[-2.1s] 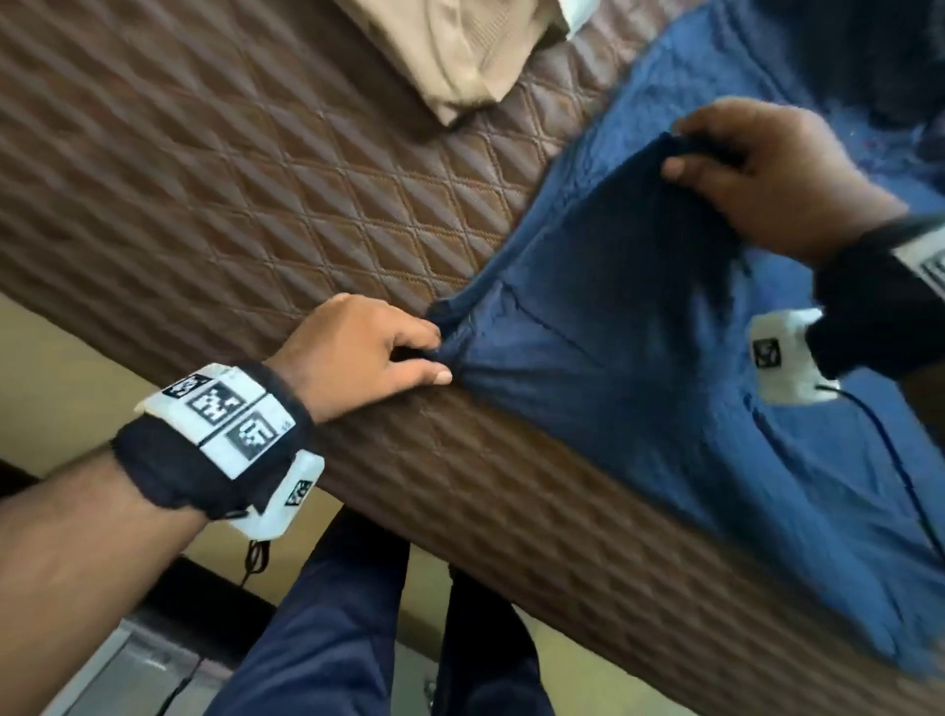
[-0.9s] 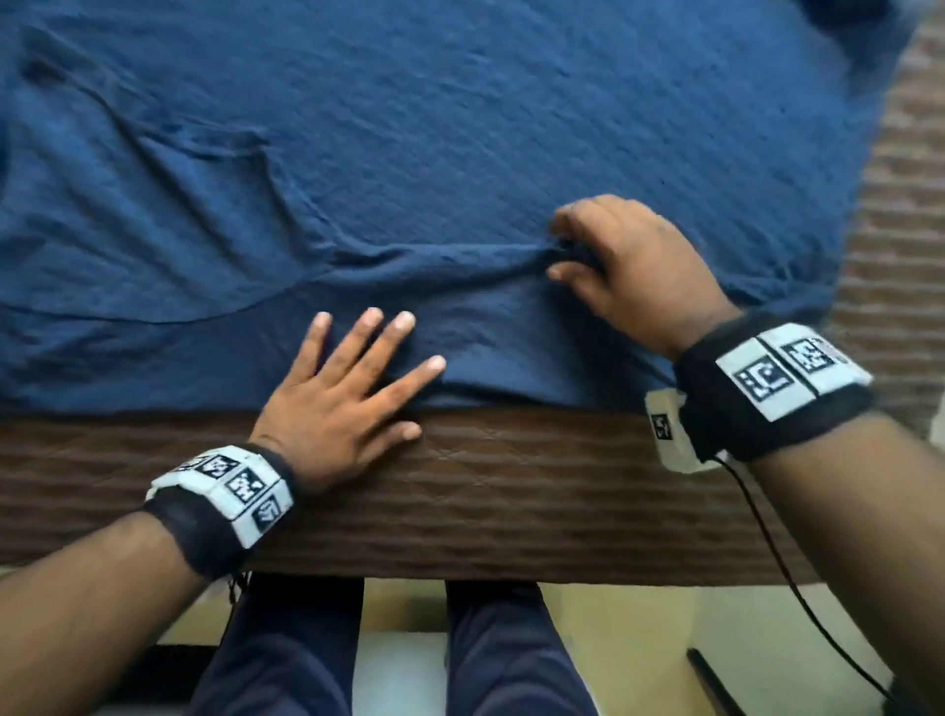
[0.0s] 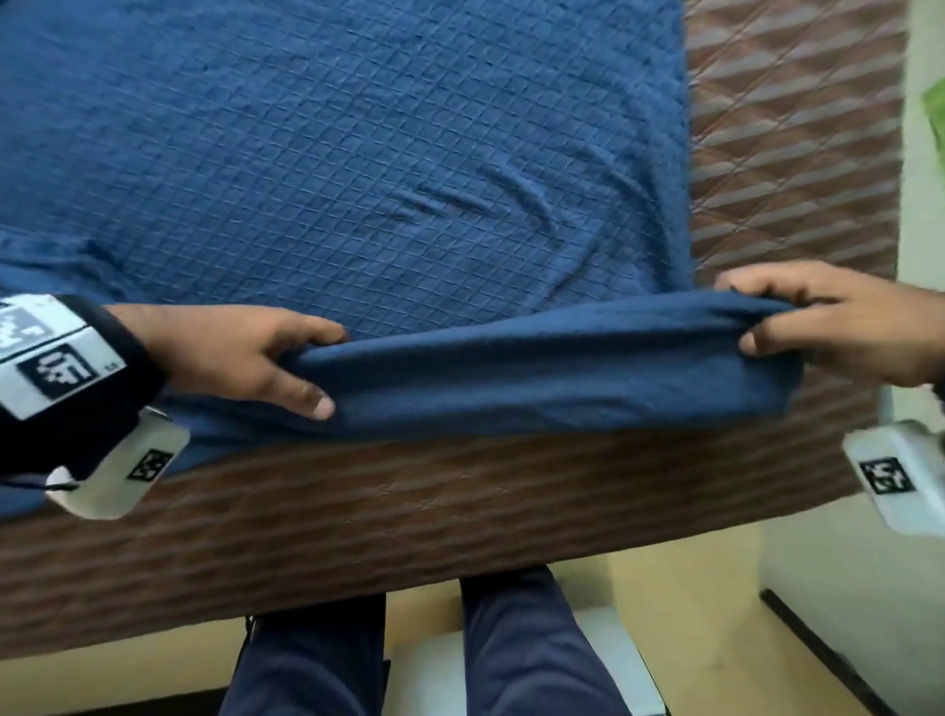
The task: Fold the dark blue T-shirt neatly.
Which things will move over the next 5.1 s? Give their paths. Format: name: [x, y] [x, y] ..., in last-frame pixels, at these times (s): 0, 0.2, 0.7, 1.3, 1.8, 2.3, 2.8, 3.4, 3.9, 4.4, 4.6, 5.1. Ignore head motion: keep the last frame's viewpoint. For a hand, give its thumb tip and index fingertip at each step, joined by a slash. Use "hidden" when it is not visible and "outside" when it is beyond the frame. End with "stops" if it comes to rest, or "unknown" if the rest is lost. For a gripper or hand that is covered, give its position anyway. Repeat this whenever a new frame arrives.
dark blue T-shirt: [325, 192] [335, 166] [337, 134] [356, 178] [374, 173] [339, 188] [251, 196] [79, 177] [29, 172] [104, 258] [101, 257] [233, 205]
left hand: [343, 423]/[347, 385] [362, 346]/[343, 351] [387, 283]/[365, 227] [539, 405]/[553, 337] [543, 403]/[556, 337] [552, 414]/[548, 338] [300, 416]/[259, 335] outside outside outside outside [213, 429]/[186, 360]
right hand: [736, 349]/[721, 346] [692, 309]/[695, 269] [673, 284]/[690, 199] [703, 368]/[734, 316] [730, 362]/[737, 351] [708, 340]/[707, 312] [589, 289]/[679, 210] [262, 291]/[341, 220] [81, 253]/[46, 220] [149, 434]/[146, 428] [137, 459]/[145, 442] [557, 311]/[613, 227]

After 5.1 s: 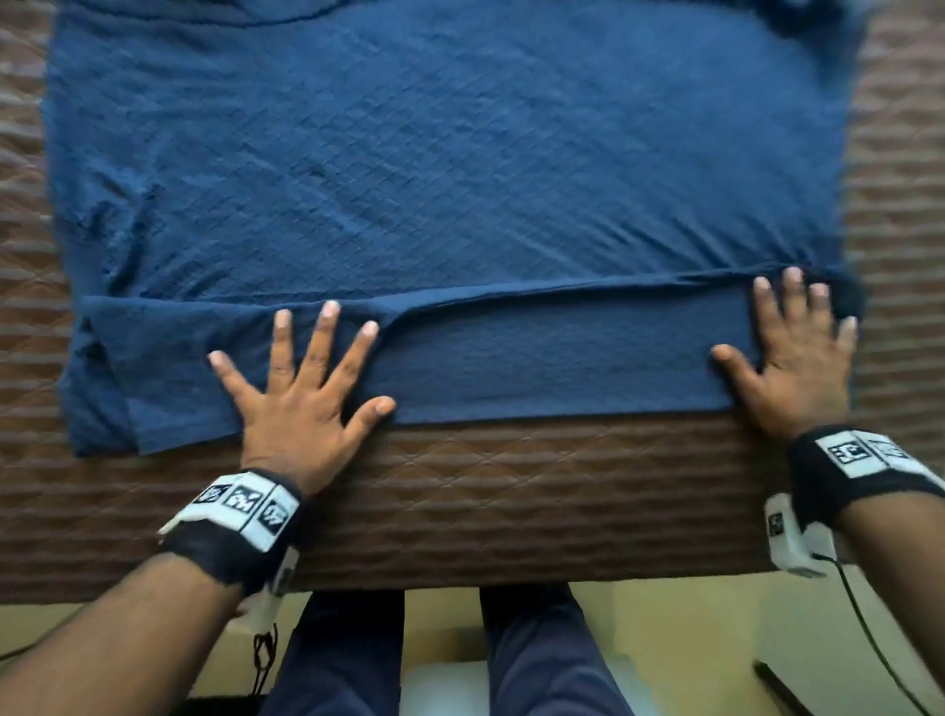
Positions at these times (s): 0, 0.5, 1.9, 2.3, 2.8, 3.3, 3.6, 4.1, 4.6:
dark blue T-shirt: [458, 207] [520, 222] [460, 275] [498, 275] [494, 282] [501, 275] [442, 277] [357, 273] [345, 282]
left hand: [391, 398]/[369, 332] [417, 80]/[420, 34] [366, 318]/[335, 313] [507, 283]/[467, 286] [510, 247]/[473, 169] [212, 281]/[153, 214] [166, 327]/[158, 265] [172, 380]/[178, 338] [62, 152]/[72, 146]
right hand: [714, 345]/[755, 286] [769, 71]/[753, 16] [823, 270]/[808, 258] [818, 285]/[816, 271] [747, 204]/[807, 152] [618, 225]/[694, 189] [309, 338]/[308, 287] [321, 322]/[317, 314] [298, 149]/[276, 129]

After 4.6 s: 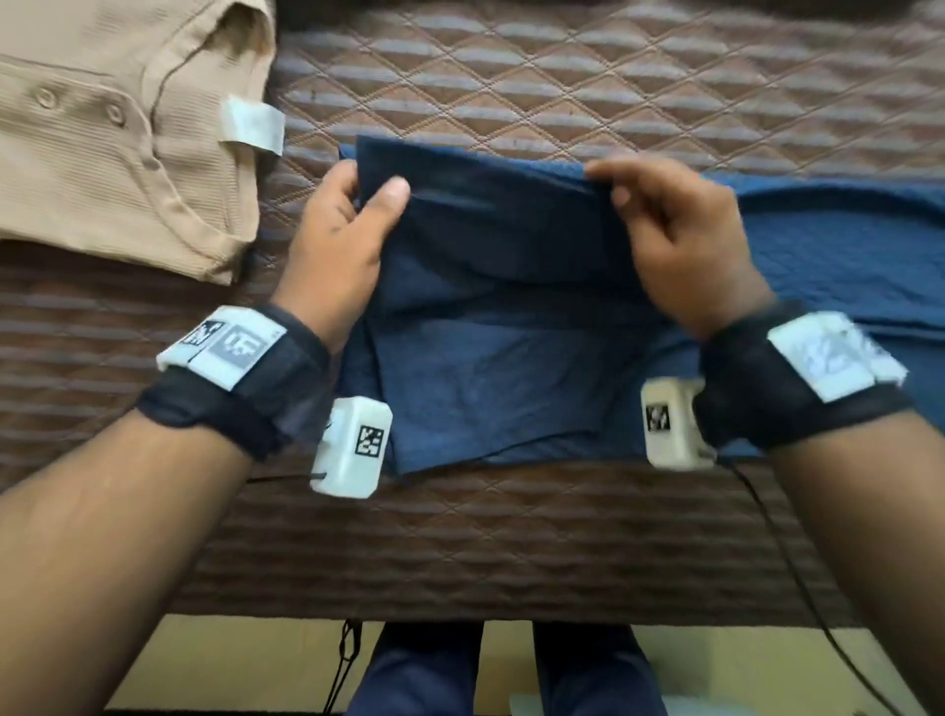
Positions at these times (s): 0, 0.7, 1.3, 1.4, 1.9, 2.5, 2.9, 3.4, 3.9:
dark blue T-shirt: [664, 317] [704, 318] [726, 319] [737, 316] [778, 309] [733, 321] [732, 318] [711, 307] [682, 320]
left hand: [411, 184]/[408, 177] [449, 267]/[444, 186] [746, 338]/[700, 268] [739, 337]/[694, 270] [816, 351]/[786, 317] [823, 345]/[793, 270] [678, 246]/[661, 235] [703, 320]/[667, 286] [667, 289]/[663, 293]
right hand: [621, 186]/[592, 166] [638, 269]/[646, 216] [793, 332]/[806, 267] [893, 329]/[922, 265] [906, 310]/[895, 252] [919, 246]/[941, 185] [718, 299]/[705, 251] [710, 312]/[702, 310] outside

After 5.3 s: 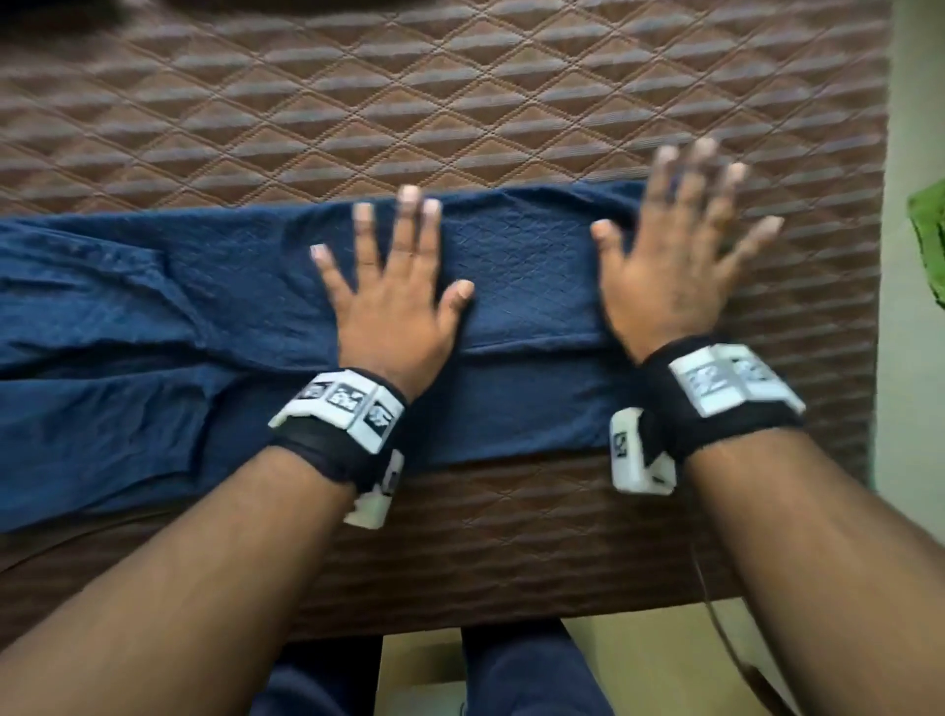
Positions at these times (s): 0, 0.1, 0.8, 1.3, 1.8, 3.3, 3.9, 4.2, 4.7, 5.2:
dark blue T-shirt: [310, 347] [324, 344] [288, 345] [201, 348] [276, 344] [212, 348] [125, 358] [129, 367] [91, 397] [125, 355]
left hand: [463, 276]/[426, 202] [487, 297]/[474, 225] [60, 403]/[0, 350] [11, 361]/outside [144, 384]/[100, 314] [219, 365]/[232, 358] [291, 437]/[193, 376] [248, 454]/[232, 454] [202, 480]/[127, 436] [304, 393]/[232, 345]
right hand: [596, 224]/[662, 158] [477, 282]/[499, 208] [388, 343]/[473, 284] [51, 351]/[83, 270] [272, 380]/[321, 291] [318, 316]/[336, 293] [221, 259]/[179, 196] [177, 202]/[201, 193] [100, 243]/[142, 227] [352, 281]/[321, 217]

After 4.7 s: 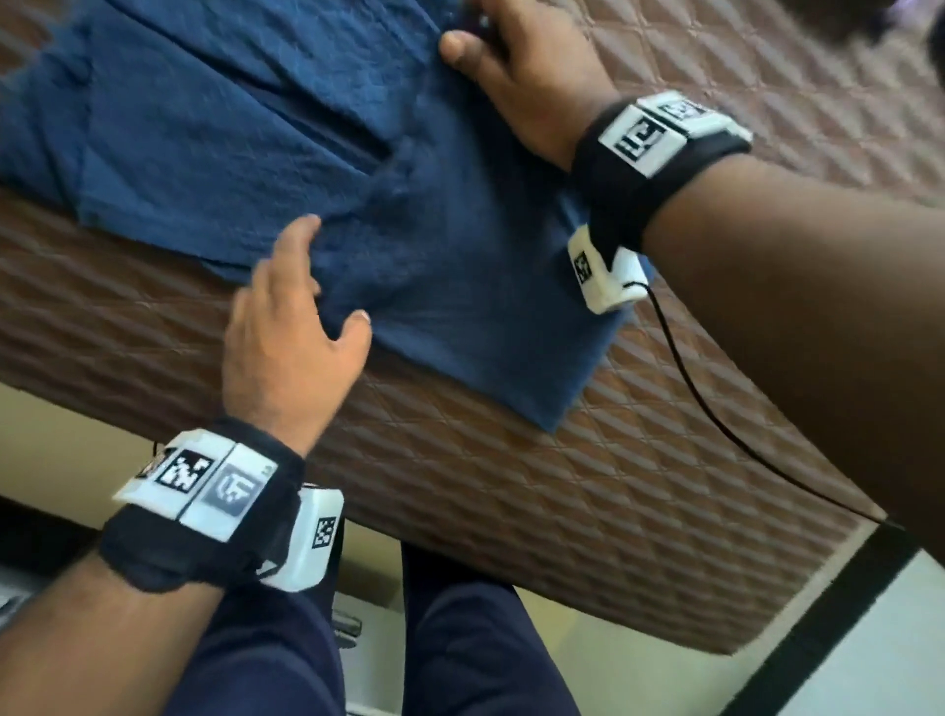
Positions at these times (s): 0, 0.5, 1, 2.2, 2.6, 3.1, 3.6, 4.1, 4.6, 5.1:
dark blue T-shirt: [317, 162] [364, 142] [421, 167] [332, 145] [150, 41] outside [229, 65] [227, 72] [196, 47] [322, 235]
left hand: [361, 314]/[319, 224] [490, 295]/[452, 205] [493, 136]/[451, 24] [424, 368]/[435, 338] [18, 161]/outside [69, 85]/[70, 13] [180, 121]/[42, 75] [355, 277]/[255, 202] [59, 90]/[6, 71] [294, 440]/[355, 380]
right hand: [451, 24]/[473, 34] [603, 231]/[608, 152] [669, 183]/[719, 105] [658, 118]/[666, 101] outside outside outside [345, 12]/outside outside [549, 272]/[529, 282]

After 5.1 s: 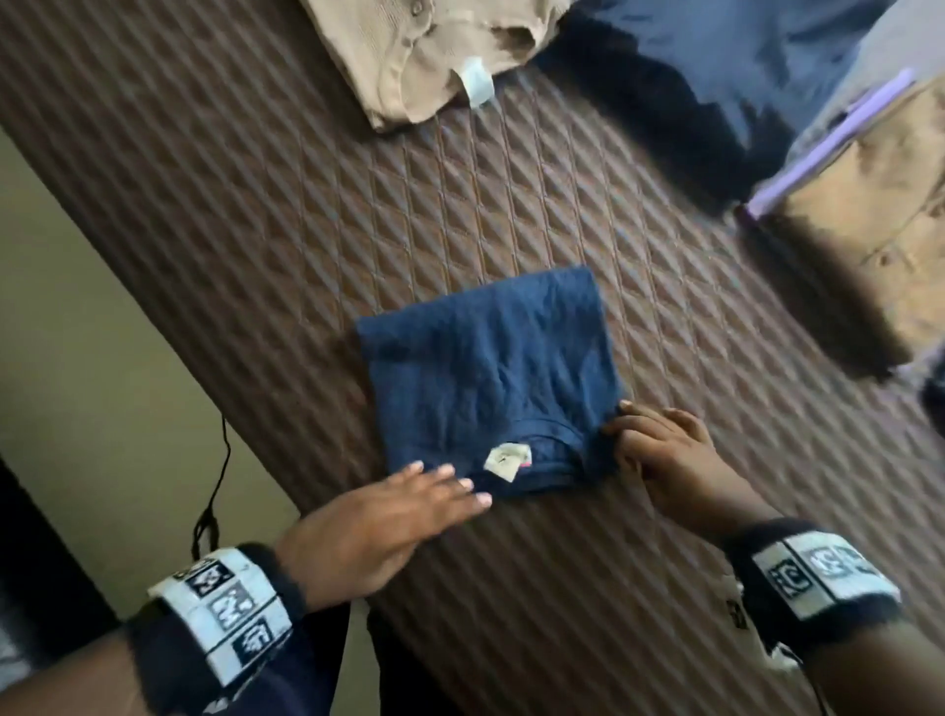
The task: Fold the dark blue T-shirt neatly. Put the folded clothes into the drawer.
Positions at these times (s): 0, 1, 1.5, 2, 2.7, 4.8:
dark blue T-shirt: [490, 381] [496, 373] [408, 105] outside outside hidden
left hand: [401, 521]/[483, 489] [454, 446]/[401, 425] [297, 79]/[269, 62] outside outside outside
right hand: [636, 462]/[622, 464] [562, 389]/[589, 384] [569, 39]/[558, 70] outside outside outside

